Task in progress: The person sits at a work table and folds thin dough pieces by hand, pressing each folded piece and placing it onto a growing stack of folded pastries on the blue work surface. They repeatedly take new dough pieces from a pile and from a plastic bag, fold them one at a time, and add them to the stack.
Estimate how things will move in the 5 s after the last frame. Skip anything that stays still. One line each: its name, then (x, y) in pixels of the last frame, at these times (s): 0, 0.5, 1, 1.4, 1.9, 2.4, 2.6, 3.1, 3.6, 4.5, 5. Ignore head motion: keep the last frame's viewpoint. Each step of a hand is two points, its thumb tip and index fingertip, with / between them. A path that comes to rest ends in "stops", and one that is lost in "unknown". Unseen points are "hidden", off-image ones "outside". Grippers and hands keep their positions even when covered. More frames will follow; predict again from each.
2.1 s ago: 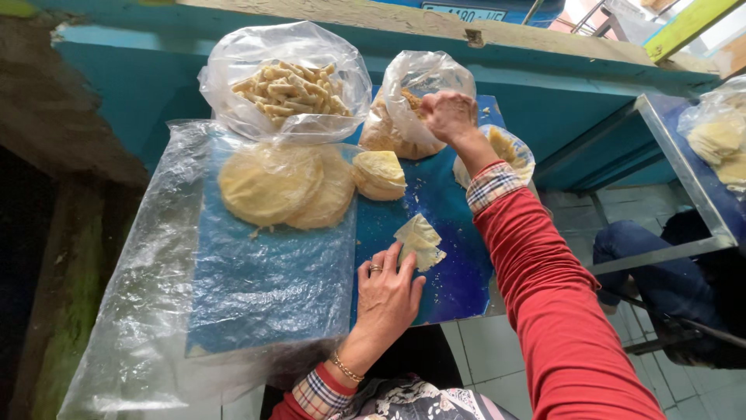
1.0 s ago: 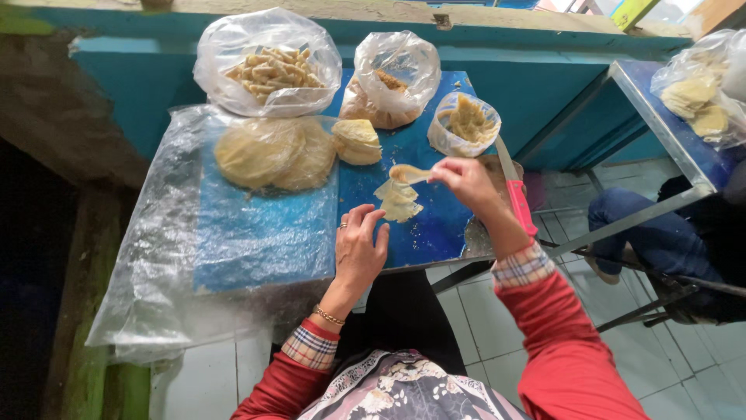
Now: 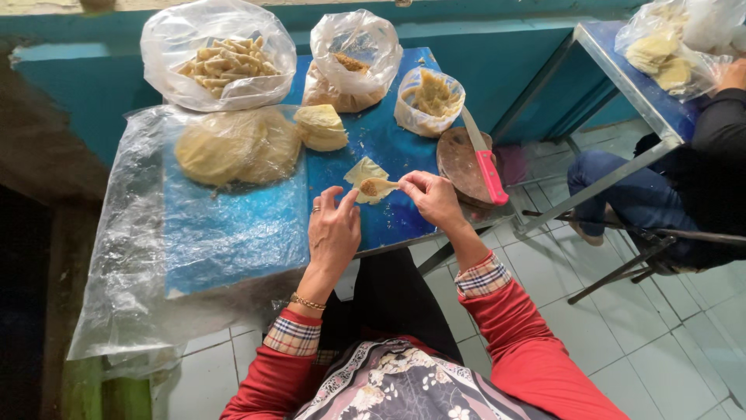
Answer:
small wooden spoon: (382, 186) (386, 177) (388, 153) (365, 62) hidden hidden hidden hidden hidden hidden hidden
thin pastry wrapper: (371, 192) (371, 192) (371, 192) (371, 192) (371, 192) (371, 192) (371, 192) (371, 190) (372, 194) (373, 208) (373, 208)
left hand: (356, 210)/(355, 190) (366, 201)/(370, 181) (350, 198)/(348, 184) (351, 196)/(347, 186) (351, 195)/(344, 185) (358, 193)/(351, 192) (357, 190)/(349, 185) (359, 187)/(352, 188) (367, 187)/(366, 184) (367, 212)/(367, 212) (368, 214)/(365, 212)
right hand: (402, 183)/(402, 184) (402, 174)/(402, 172) (411, 151)/(408, 158) (383, 57)/(385, 63) (393, 169)/(394, 172) (389, 185)/(394, 182) (384, 186)/(390, 179) (386, 182)/(387, 176) (377, 195)/(373, 182) (374, 215)/(382, 211) (376, 211)/(374, 205)

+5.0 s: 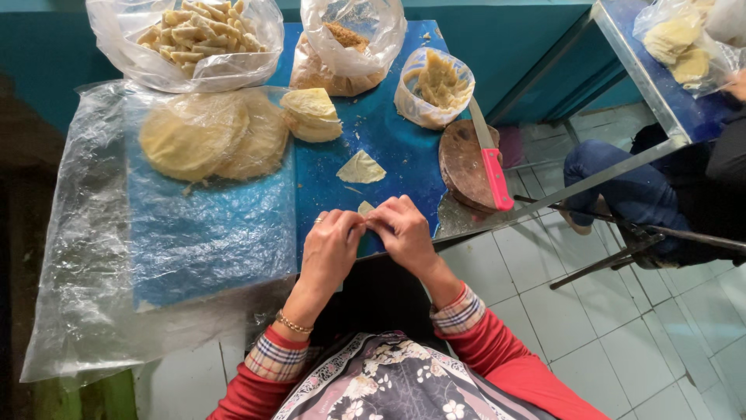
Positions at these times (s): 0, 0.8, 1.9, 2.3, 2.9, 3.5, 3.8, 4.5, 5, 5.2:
small wooden spoon: hidden hidden hidden hidden hidden (351, 36) (353, 37) (379, 146) (373, 163) (373, 163)
thin pastry wrapper: (366, 213) (365, 210) (361, 169) outside hidden hidden hidden hidden hidden hidden
left hand: (361, 226)/(359, 224) (363, 219)/(361, 219) (329, 197)/(337, 186) (332, 198)/(337, 190) (336, 201)/(342, 193) (340, 204)/(345, 194) (341, 205)/(346, 197) (326, 193)/(333, 178) (347, 190)/(360, 170) (346, 190)/(359, 171)
right hand: (370, 222)/(368, 216) (365, 214)/(369, 211) (354, 180)/(351, 158) outside (343, 10)/(342, 9) (357, 37)/(354, 28) (363, 26)/(362, 28) (395, 139)/(395, 138) (389, 165)/(383, 156) (392, 166)/(384, 156)

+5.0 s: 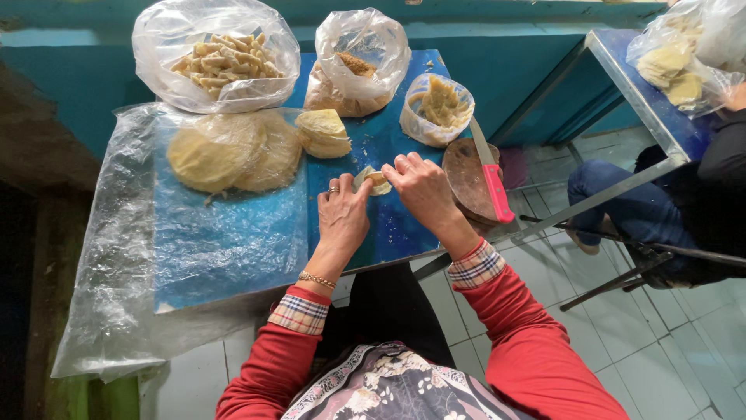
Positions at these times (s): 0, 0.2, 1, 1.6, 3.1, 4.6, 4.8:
small wooden spoon: (380, 176) (381, 176) (377, 57) (374, 65) stops
left hand: (356, 203)/(368, 183) (355, 202)/(367, 184) (345, 202)/(347, 187) (350, 190)/(345, 187) (357, 182)/(352, 177) (364, 187)/(362, 190) (360, 192)/(361, 193)
right hand: (395, 178)/(389, 170) (398, 179)/(390, 169) (390, 47)/(388, 47) (391, 175)/(395, 173) (386, 184)/(392, 173) (375, 194)/(374, 181) (372, 196)/(371, 185)

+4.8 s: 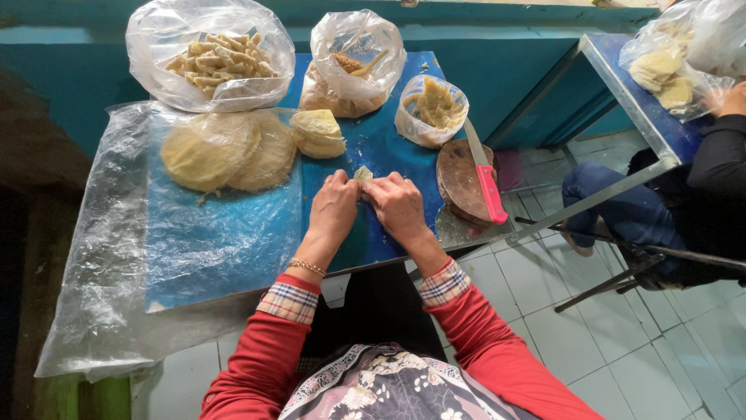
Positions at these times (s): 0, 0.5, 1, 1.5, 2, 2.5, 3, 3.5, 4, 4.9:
thin pastry wrapper: (362, 180) (368, 205) (369, 202) (372, 214) (375, 213) (373, 214) (372, 206) (357, 197) hidden hidden
small stack of pastry wrappers: (316, 125) (316, 125) (316, 125) (316, 125) (316, 125) (316, 125) (316, 125) (316, 125) (316, 125) (326, 139)
left hand: (353, 193)/(355, 194) (362, 210)/(359, 212) (364, 204)/(360, 206) (367, 212)/(363, 214) (372, 217)/(369, 217) (367, 220)/(368, 218) (365, 211)/(365, 208) (353, 197)/(351, 197) (348, 197)/(345, 191) (316, 183)/(323, 170)
right hand: (365, 197)/(364, 186) (372, 214)/(375, 211) (371, 219)/(370, 212) (376, 220)/(378, 215) (376, 217)/(379, 212) (375, 216)/(378, 213) (381, 212)/(373, 200) (365, 197)/(363, 190) (297, 79)/(294, 70) (344, 140)/(340, 138)

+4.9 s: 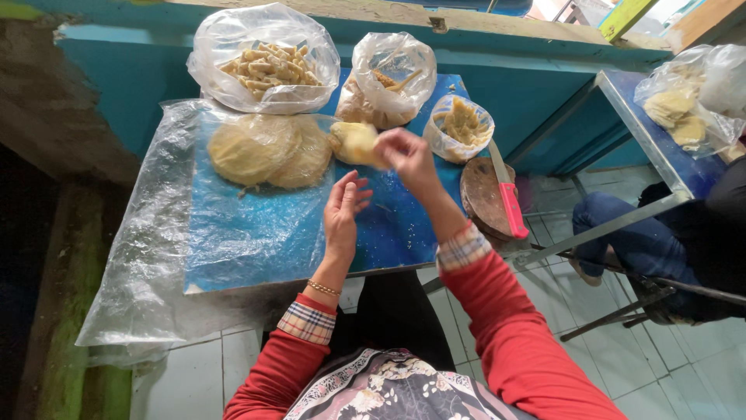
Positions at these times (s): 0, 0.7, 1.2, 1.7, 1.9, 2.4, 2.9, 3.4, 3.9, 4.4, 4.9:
small stack of pastry wrappers: (364, 145) (346, 185) (354, 188) (368, 192) (370, 194) (361, 193) (346, 189) (350, 190) (355, 193) (371, 196) (374, 200)
thin pastry wrapper: hidden (412, 173) (390, 195) (391, 191) stops
left hand: (351, 185)/(357, 174) (339, 187)/(342, 179) (346, 189)/(351, 180) (358, 192)/(369, 188) (358, 192)/(369, 188) (367, 196)/(369, 189) (344, 191)/(344, 183) (348, 191)/(349, 185) (353, 193)/(355, 186) (369, 202)/(379, 199) (385, 206)/(381, 202)
right hand: (380, 147)/(376, 145) (414, 175)/(413, 163) (401, 198)/(397, 189) (377, 206)/(379, 187) (379, 205)/(380, 187) (399, 192)/(392, 191) (384, 216)/(381, 206) (386, 215)/(386, 212) (387, 217)/(387, 210) (384, 208)/(387, 195) (393, 209)/(393, 205)

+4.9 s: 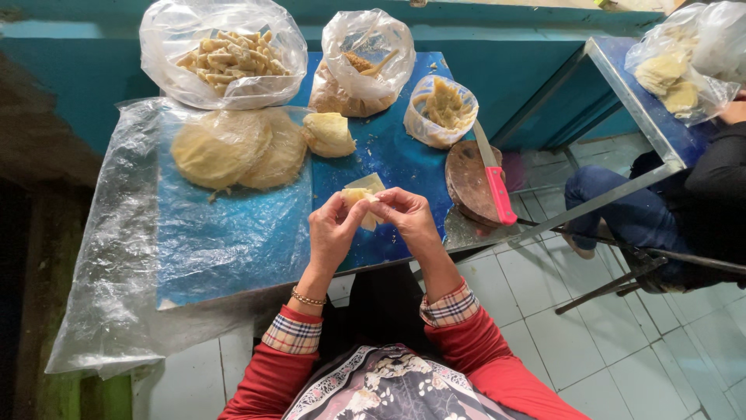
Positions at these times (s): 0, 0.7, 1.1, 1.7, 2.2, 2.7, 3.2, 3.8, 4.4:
small stack of pastry wrappers: (353, 197) (333, 193) (332, 192) (346, 196) (328, 194) (327, 193) (332, 193) (343, 195) (356, 198)
thin pastry wrapper: hidden hidden hidden hidden (388, 192) (358, 222) (356, 218) (360, 228) (360, 228)
left hand: (364, 202)/(360, 198) (328, 190)/(332, 189) (327, 189)/(331, 185) (346, 193)/(349, 191) (320, 189)/(329, 188) (309, 194)/(324, 187) (314, 193)/(328, 184) (334, 194)/(342, 190) (356, 204)/(361, 202)
right hand: (375, 204)/(374, 200) (372, 219)/(371, 211) (360, 221)/(358, 212) (378, 207)/(379, 195) (391, 200)/(389, 194) (365, 239)/(362, 227) (360, 232)/(358, 222) (367, 221)/(375, 204) (376, 201)/(376, 194)

